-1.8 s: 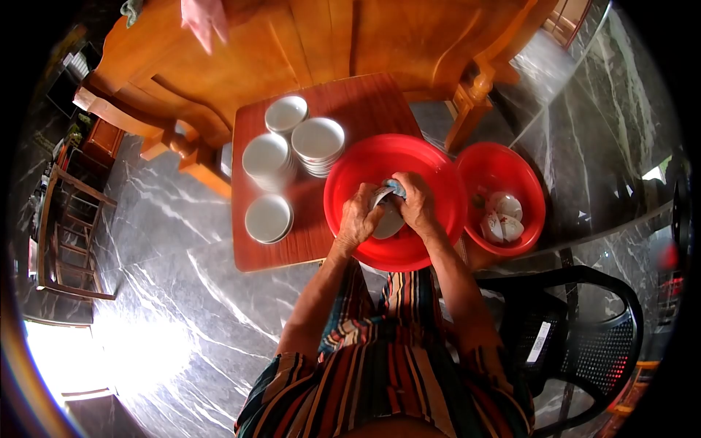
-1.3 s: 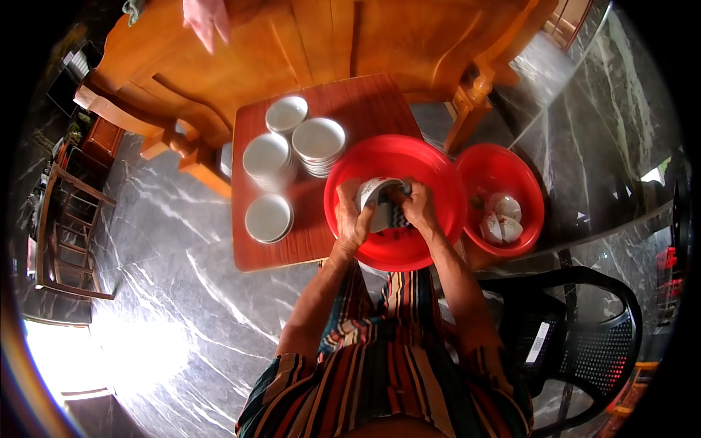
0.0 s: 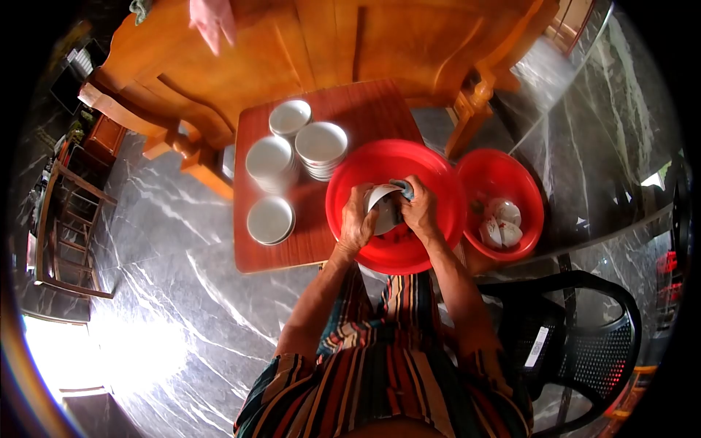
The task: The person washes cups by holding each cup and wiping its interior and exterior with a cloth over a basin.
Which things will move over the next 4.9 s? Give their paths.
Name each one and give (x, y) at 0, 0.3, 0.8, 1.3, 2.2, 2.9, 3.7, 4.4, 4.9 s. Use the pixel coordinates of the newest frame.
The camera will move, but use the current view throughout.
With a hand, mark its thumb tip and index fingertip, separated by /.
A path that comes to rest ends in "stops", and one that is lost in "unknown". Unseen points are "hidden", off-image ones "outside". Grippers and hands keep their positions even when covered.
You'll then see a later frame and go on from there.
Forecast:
blue checkered dishcloth: (402, 192) (398, 209) (407, 196) (408, 189) (405, 199) (405, 188) (401, 199) (388, 210) (385, 211)
left hand: (376, 207)/(370, 186) (372, 205)/(362, 184) (378, 211)/(369, 185) (386, 209)/(376, 182) (377, 208)/(368, 188) (386, 210)/(375, 188) (375, 199)/(363, 185) (384, 205)/(376, 206) (375, 201)/(372, 194)
right hand: (399, 191)/(402, 184) (396, 195)/(399, 194) (405, 190)/(408, 184) (408, 195)/(409, 178) (405, 187)/(407, 181) (406, 196)/(407, 179) (397, 195)/(404, 188) (389, 211)/(387, 194) (382, 225)/(377, 204)

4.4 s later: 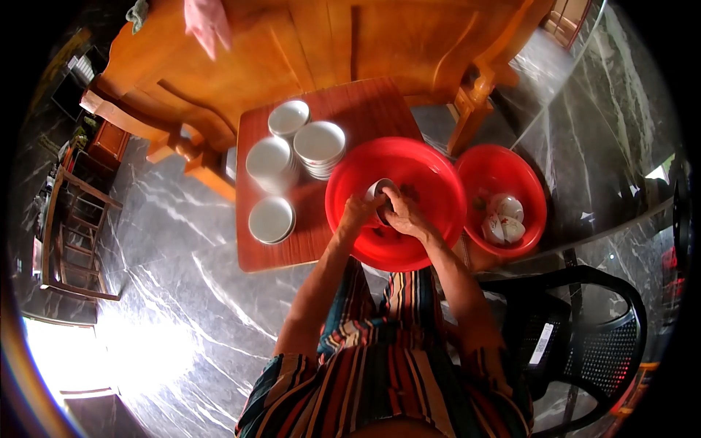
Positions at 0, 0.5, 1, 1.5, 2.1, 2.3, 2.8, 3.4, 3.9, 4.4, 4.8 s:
blue checkered dishcloth: (386, 207) (383, 208) (387, 207) (384, 211) (385, 207) (389, 209) (399, 214) (412, 220) (411, 200) (409, 181) (378, 196)
left hand: (382, 203)/(375, 204) (373, 198)/(371, 192) (376, 199)/(374, 196) (370, 194)/(366, 192) (378, 195)/(374, 195) (372, 194)/(366, 195) (369, 190)/(369, 196) (354, 187)/(368, 188) (352, 195)/(365, 186) (373, 205)/(376, 198) (374, 207)/(377, 200)
right hand: (387, 208)/(384, 191) (380, 222)/(375, 201) (388, 214)/(384, 195) (382, 220)/(378, 199) (376, 210)/(380, 196) (370, 210)/(375, 197) (382, 221)/(376, 201) (404, 177)/(394, 183) (404, 183)/(405, 192) (401, 183)/(406, 173) (372, 204)/(376, 184)

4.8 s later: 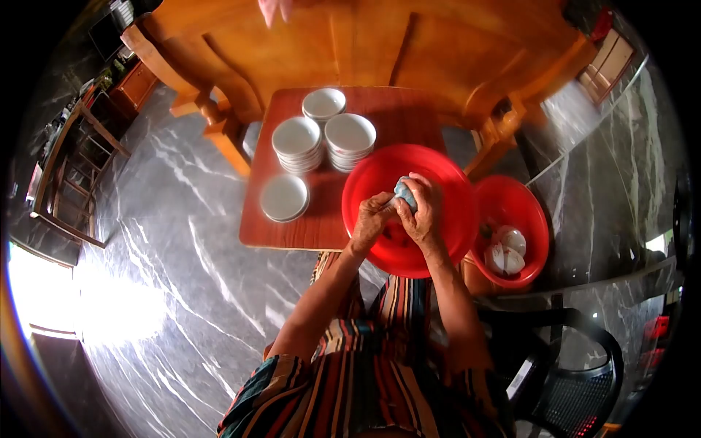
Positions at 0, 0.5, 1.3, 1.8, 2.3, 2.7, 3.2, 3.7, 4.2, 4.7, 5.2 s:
white ceramic cup with red flowers: (395, 201) (404, 201) (399, 213) (399, 200) (404, 199) (394, 211) (395, 195) (407, 204) (390, 205) (396, 198) (410, 202)
blue checkered dishcloth: (405, 194) (427, 198) (412, 195) (423, 201) (428, 198) (401, 195) (422, 199) (435, 185) (395, 198) (424, 199) (433, 198)
left hand: (397, 204)/(401, 199) (391, 200)/(398, 197) (395, 207)/(397, 210) (380, 200)/(385, 200) (386, 200)/(394, 199) (391, 205)/(390, 208) (374, 197)/(383, 193) (396, 218)/(399, 206) (390, 210)/(386, 201) (383, 202)/(387, 195) (401, 214)/(405, 199)
right hand: (397, 200)/(406, 182) (429, 190)/(428, 184) (399, 203)/(406, 188) (430, 184)/(422, 184) (433, 186)/(426, 183) (393, 207)/(400, 186) (434, 185)/(422, 181) (430, 183)/(431, 181) (388, 210)/(395, 188) (433, 185)/(420, 182) (442, 184)/(433, 181)

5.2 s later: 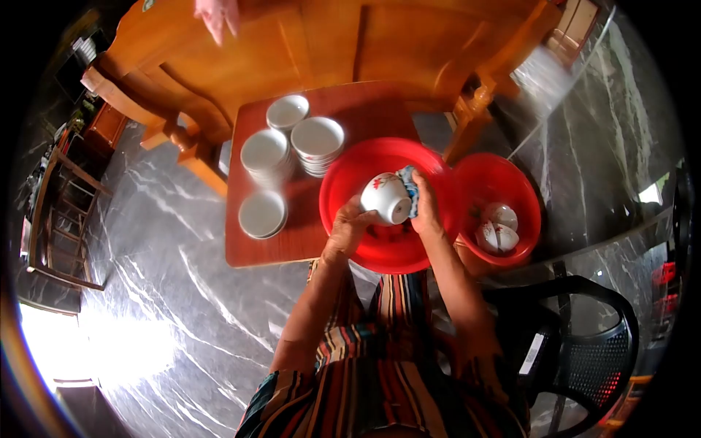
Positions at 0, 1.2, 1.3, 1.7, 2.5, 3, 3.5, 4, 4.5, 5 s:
white ceramic cup with red flowers: (386, 198) (371, 192) (377, 194) (379, 197) (372, 202) (386, 198) (370, 207) (370, 201) (364, 192) (363, 196)
blue checkered dishcloth: (410, 189) (399, 196) (403, 198) (401, 188) (400, 194) (410, 196) (375, 195) (398, 192) (397, 200) (387, 187)
left hand: (377, 212)/(379, 196) (357, 202)/(365, 189) (363, 203)/(365, 196) (372, 210)/(373, 203) (357, 202)/(360, 200) (370, 205)/(374, 202) (367, 205)/(366, 208) (353, 203)/(359, 199) (340, 200)/(349, 193) (354, 196)/(359, 203)
right hand: (416, 173)/(407, 171) (406, 180)/(396, 179) (407, 180)/(399, 179) (404, 178)/(399, 173) (408, 176)/(396, 173) (416, 177)/(405, 176) (372, 204)/(378, 179) (404, 179)/(394, 174) (396, 191)/(397, 188) (390, 187)/(392, 174)

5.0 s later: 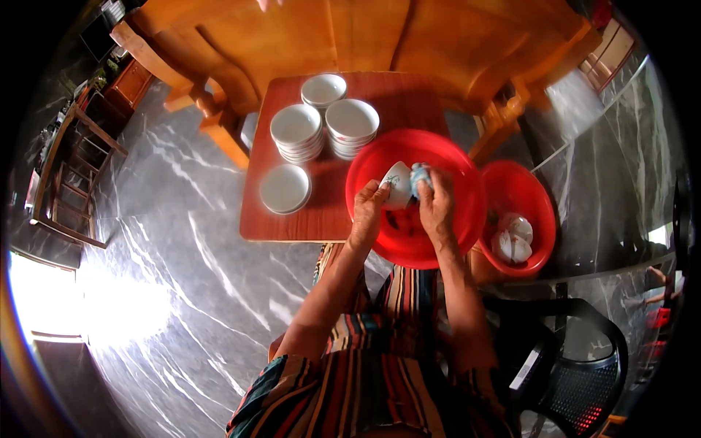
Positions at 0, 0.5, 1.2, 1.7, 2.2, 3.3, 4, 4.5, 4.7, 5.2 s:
white ceramic cup with red flowers: (395, 185) (401, 191) (395, 181) (389, 178) (394, 184) (407, 180) (412, 184) (419, 199) (417, 207) (418, 186)
blue checkered dishcloth: (419, 180) (426, 178) (425, 193) (409, 187) (426, 195) (429, 204) (422, 201) (437, 191) (436, 191) (433, 203)
left hand: (386, 183)/(390, 191) (384, 184)/(389, 194) (373, 181)/(385, 179) (372, 179)/(383, 179) (385, 182)/(390, 188) (412, 196)/(394, 180) (403, 202)/(400, 166) (399, 208)/(417, 177) (401, 210)/(413, 179) (424, 209)/(403, 171)
right hand: (423, 179)/(426, 167) (425, 177)/(422, 168) (423, 189)/(423, 178) (410, 197)/(414, 178) (425, 189)/(425, 180) (431, 195)/(437, 187) (417, 196)/(420, 191) (439, 195)/(443, 181) (436, 195)/(441, 182) (435, 188)/(437, 188)

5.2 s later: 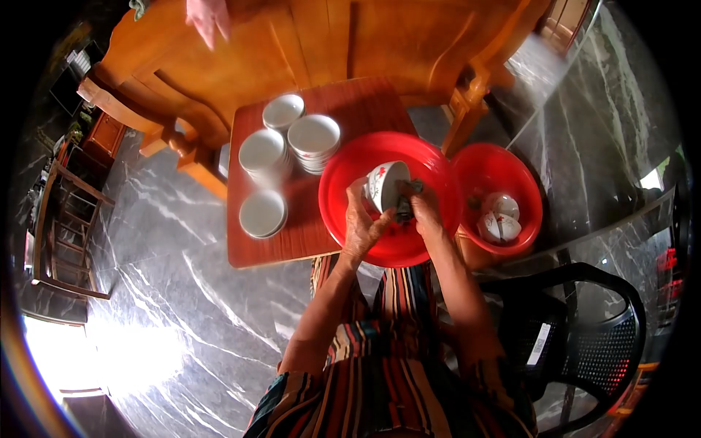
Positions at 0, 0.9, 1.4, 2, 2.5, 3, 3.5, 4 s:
white ceramic cup with red flowers: (386, 186) (381, 205) (387, 182) (386, 202) (383, 205) (384, 187) (386, 188) (384, 207)
blue checkered dishcloth: (405, 200) (386, 194) (403, 189) (398, 186) (394, 188) (400, 200) (401, 194) (397, 190)
left hand: (393, 208)/(365, 175) (378, 209)/(369, 181) (398, 209)/(371, 176) (388, 211)/(375, 182) (381, 207)/(366, 185) (395, 209)/(367, 182) (389, 210)/(371, 173) (395, 206)/(377, 180)
right hand: (405, 185)/(407, 185) (394, 187)/(388, 172) (402, 179)/(407, 177) (399, 187)/(402, 174) (392, 191)/(394, 178) (395, 196)/(393, 190) (395, 191)/(397, 184) (393, 195)/(395, 180)

